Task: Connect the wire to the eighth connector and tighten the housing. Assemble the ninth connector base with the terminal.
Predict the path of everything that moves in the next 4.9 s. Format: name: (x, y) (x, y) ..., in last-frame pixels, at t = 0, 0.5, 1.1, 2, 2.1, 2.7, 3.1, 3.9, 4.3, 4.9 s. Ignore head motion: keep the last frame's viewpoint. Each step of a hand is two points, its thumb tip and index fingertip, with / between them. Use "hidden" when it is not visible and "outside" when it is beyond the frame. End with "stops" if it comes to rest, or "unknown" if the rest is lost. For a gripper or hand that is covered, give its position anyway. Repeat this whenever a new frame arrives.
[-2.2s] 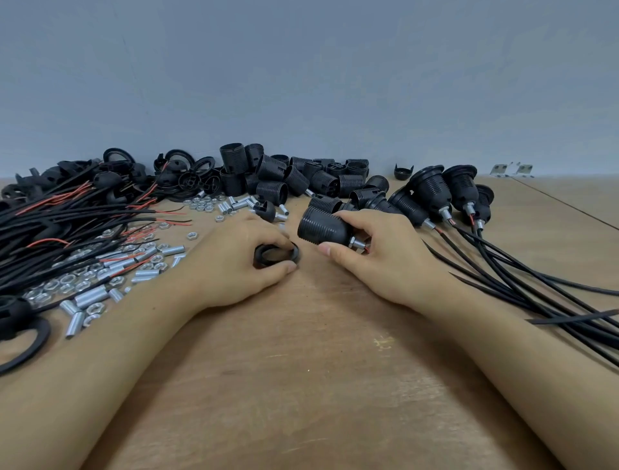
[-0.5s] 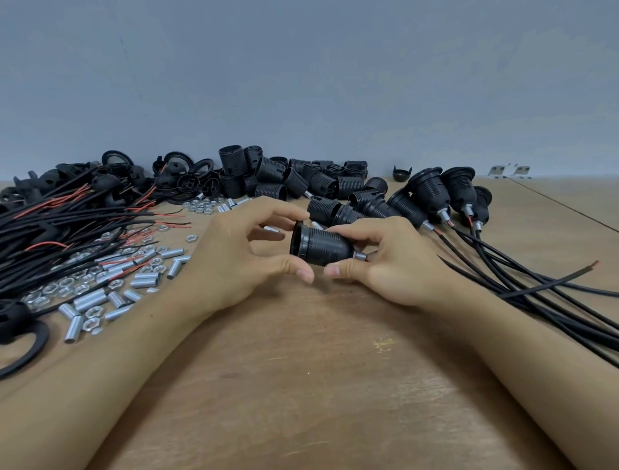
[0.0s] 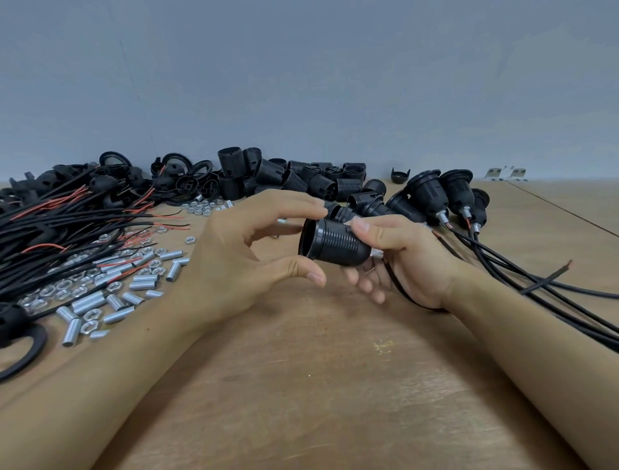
black plastic shade ring: (309, 238) (310, 235) (312, 236) (389, 178) stops
black lamp socket with cable: (337, 243) (335, 242) (335, 243) (395, 192) stops
threaded metal tube: (273, 233) (273, 233) (273, 233) (273, 233) (273, 233) (300, 261) (300, 265) (316, 232) stops
left hand: (328, 269)/(324, 212) (287, 205)/(301, 191) (263, 192)/(304, 195) (247, 228)/(248, 224) (242, 224)/(248, 216) (298, 259)/(308, 247) (233, 233)/(246, 231) (300, 233)/(304, 227) (306, 236)/(306, 224) (303, 232)/(307, 223)
right hand: (345, 228)/(338, 260) (343, 223)/(339, 253) (340, 222)/(332, 247) (397, 210)/(394, 208) (396, 210)/(393, 206) (320, 261)/(299, 240) (308, 265)/(293, 258) (319, 236)/(308, 228) (319, 237)/(315, 234) (318, 233)/(318, 232)

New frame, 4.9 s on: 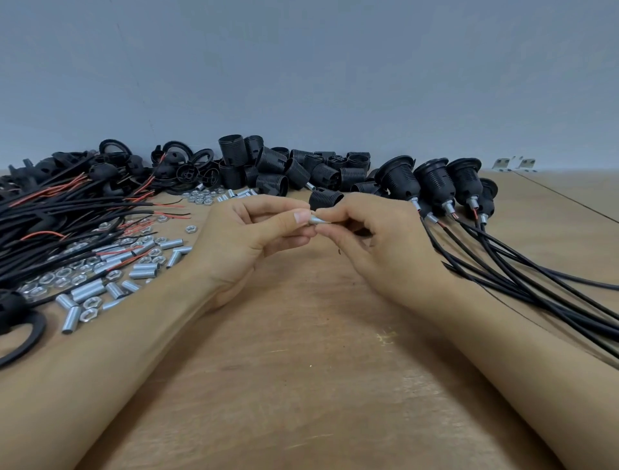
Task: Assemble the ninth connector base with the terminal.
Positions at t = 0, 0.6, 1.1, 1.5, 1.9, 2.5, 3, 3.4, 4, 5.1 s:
threaded metal tube: (316, 220) (316, 222) (318, 220) (318, 216) (317, 221) (331, 214) (336, 215) (329, 230) (321, 238) (329, 206)
small metal hex nut: (310, 219) (310, 221) (309, 220) (313, 217) (313, 222) (328, 215) (333, 215) (332, 230) (323, 237) (331, 206)
left hand: (305, 220)/(310, 211) (304, 230)/(309, 214) (303, 219)/(314, 213) (307, 221)/(312, 207) (310, 232)/(315, 213) (286, 239)/(302, 179) (290, 232)/(303, 181) (295, 241)/(313, 207) (242, 217)/(245, 208) (311, 224)/(297, 202)
right hand: (321, 222)/(321, 221) (319, 223)/(323, 222) (324, 219)/(315, 210) (324, 218)/(320, 220) (326, 213)/(325, 224) (338, 195)/(332, 224) (342, 193)/(340, 230) (333, 207)/(334, 240) (324, 220)/(326, 244) (337, 210)/(332, 201)

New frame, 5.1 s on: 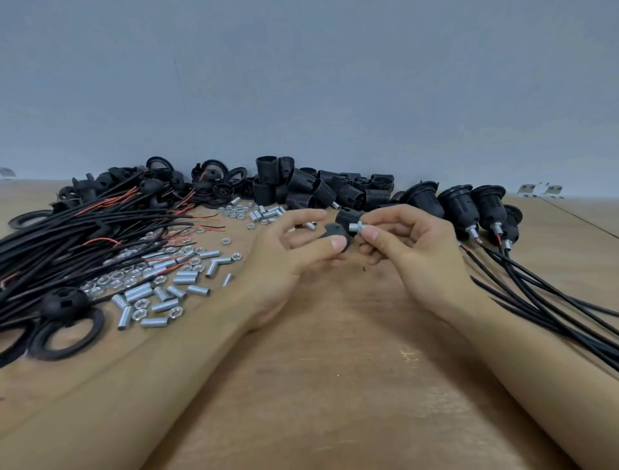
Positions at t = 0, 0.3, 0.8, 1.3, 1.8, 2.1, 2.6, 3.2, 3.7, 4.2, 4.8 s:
threaded metal tube: (357, 228) (354, 243) (364, 249) (363, 242) (362, 244) (362, 245) (363, 246) hidden hidden (369, 247) (359, 261)
small metal hex nut: (360, 228) (355, 243) (362, 248) (357, 242) (357, 244) (356, 244) (356, 246) hidden hidden (366, 246) hidden
black domed socket base cap: (336, 235) (337, 245) (345, 249) (341, 243) (341, 244) (341, 245) (342, 245) (341, 245) (341, 245) (352, 246) (347, 262)
left hand: (342, 245)/(328, 223) (333, 238)/(347, 236) (344, 261)/(349, 232) (342, 249)/(347, 229) (340, 247)/(348, 231) (341, 247)/(349, 232) (340, 246)/(350, 231) (341, 247)/(350, 234) (341, 248)/(349, 233) (360, 264)/(357, 230) (349, 274)/(351, 251)
right hand: (365, 231)/(361, 224) (360, 246)/(355, 239) (367, 223)/(367, 270) (371, 212)/(364, 255) (374, 211)/(368, 270) (367, 217)/(367, 269) (372, 213)/(370, 274) (355, 229)/(365, 267) (356, 238)/(365, 266) (363, 227)/(393, 269) (355, 241)/(374, 276)

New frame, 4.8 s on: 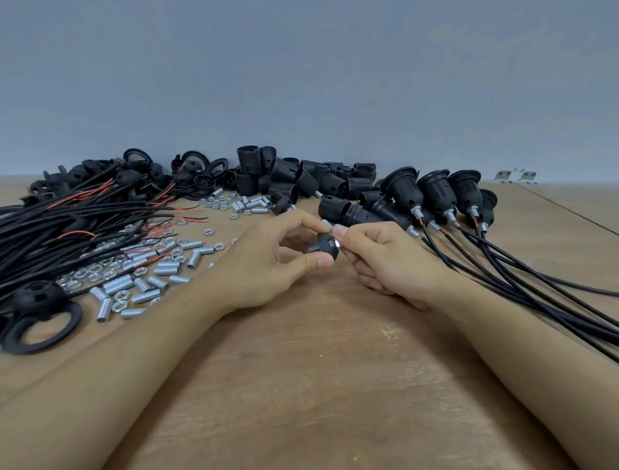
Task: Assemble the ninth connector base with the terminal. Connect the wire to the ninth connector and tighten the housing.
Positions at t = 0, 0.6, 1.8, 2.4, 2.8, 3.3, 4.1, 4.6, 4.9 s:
threaded metal tube: (338, 244) hidden hidden hidden hidden hidden (354, 218) (343, 224) (350, 233)
small metal hex nut: hidden hidden hidden hidden hidden hidden (350, 217) (341, 224) (347, 232)
black domed socket base cap: (326, 246) (323, 240) (383, 178) (343, 201) (349, 201) (345, 207) (334, 214) (328, 223) (359, 201)
black cable with red and black leads: hidden hidden (271, 197) (277, 229) (204, 201) (202, 215) (204, 216) (238, 229) (276, 178)
left hand: (328, 257)/(330, 235) (117, 222)/(124, 209) (248, 211)/(246, 193) (335, 229)/(343, 237) (276, 179)/(293, 203) (287, 189)/(290, 211) (286, 200)/(280, 226) (316, 201)/(318, 235) (242, 151)/(251, 172)
right hand: (334, 224)/(352, 258) (331, 224)/(340, 258) (392, 177)/(373, 203) (355, 195)/(352, 225) (357, 204)/(359, 226) (355, 216)/(352, 226) (349, 226)/(346, 219) (342, 230)/(337, 228) (370, 209)/(365, 209)

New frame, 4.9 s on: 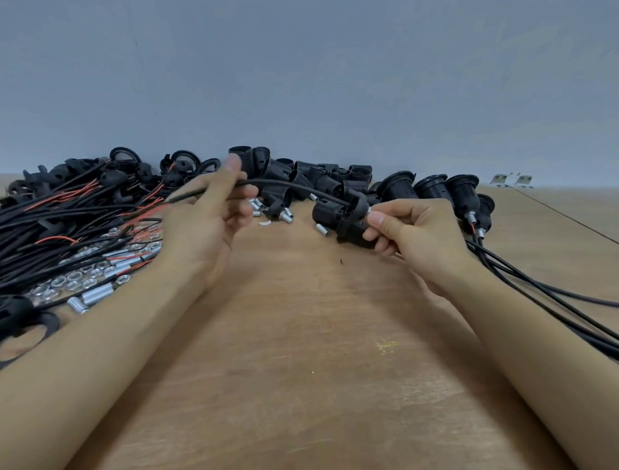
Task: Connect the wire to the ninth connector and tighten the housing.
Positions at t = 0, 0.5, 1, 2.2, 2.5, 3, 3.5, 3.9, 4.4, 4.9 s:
threaded metal tube: (347, 241) (362, 260) hidden hidden hidden hidden hidden hidden hidden hidden
small metal hex nut: (345, 240) (357, 259) hidden hidden hidden hidden hidden hidden hidden hidden
black domed socket base cap: (357, 207) (344, 255) hidden (370, 288) (366, 285) (366, 291) (365, 297) hidden hidden hidden
black cable with red and black leads: (271, 182) (282, 243) (298, 239) (342, 234) (342, 228) (358, 246) (355, 242) (352, 252) (351, 262) (349, 264)
black threaded socket body: hidden hidden hidden (296, 230) (290, 249) (289, 247) (297, 251) stops
left hand: (235, 154)/(244, 176) (325, 242)/(339, 251) (320, 248)/(325, 250) (280, 221)/(313, 230) (285, 202)/(312, 240) (283, 196)/(327, 239) (288, 191)/(312, 236) (273, 196)/(311, 231) (275, 197)/(324, 232) (284, 202)/(321, 240)
right hand: (368, 216)/(363, 216) (333, 268)/(295, 227) (313, 250)/(305, 241) (336, 219)/(330, 230) (323, 225)/(325, 233) (318, 241)/(318, 248) (320, 235)/(326, 252) (316, 236)/(319, 242) (313, 246)/(311, 241) (312, 246)/(316, 249)

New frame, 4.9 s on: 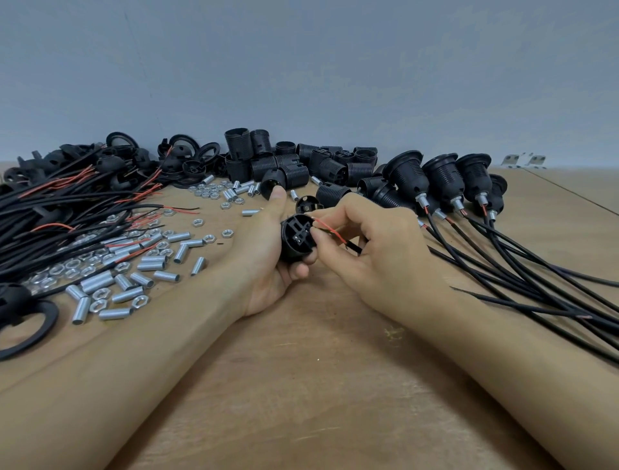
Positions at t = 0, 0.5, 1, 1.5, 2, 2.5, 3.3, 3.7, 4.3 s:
black cable with red and black leads: (355, 248) (351, 253) (360, 242) (367, 238) (365, 241) (366, 240) (375, 232) (371, 235) (366, 234)
left hand: (286, 185)/(325, 223) (279, 184)/(320, 223) (280, 178)/(322, 225) (301, 182)/(318, 235) (290, 183)/(309, 224) (299, 189)/(314, 230) (303, 186)/(317, 224) (301, 185)/(317, 230) (296, 184)/(311, 227)
right hand: (316, 230)/(320, 232) (311, 238)/(317, 243) (319, 226)/(321, 228) (328, 224)/(328, 229) (324, 225)/(321, 228) (325, 225)/(325, 227) (333, 202)/(316, 177) (327, 217)/(322, 223) (324, 215)/(323, 223)

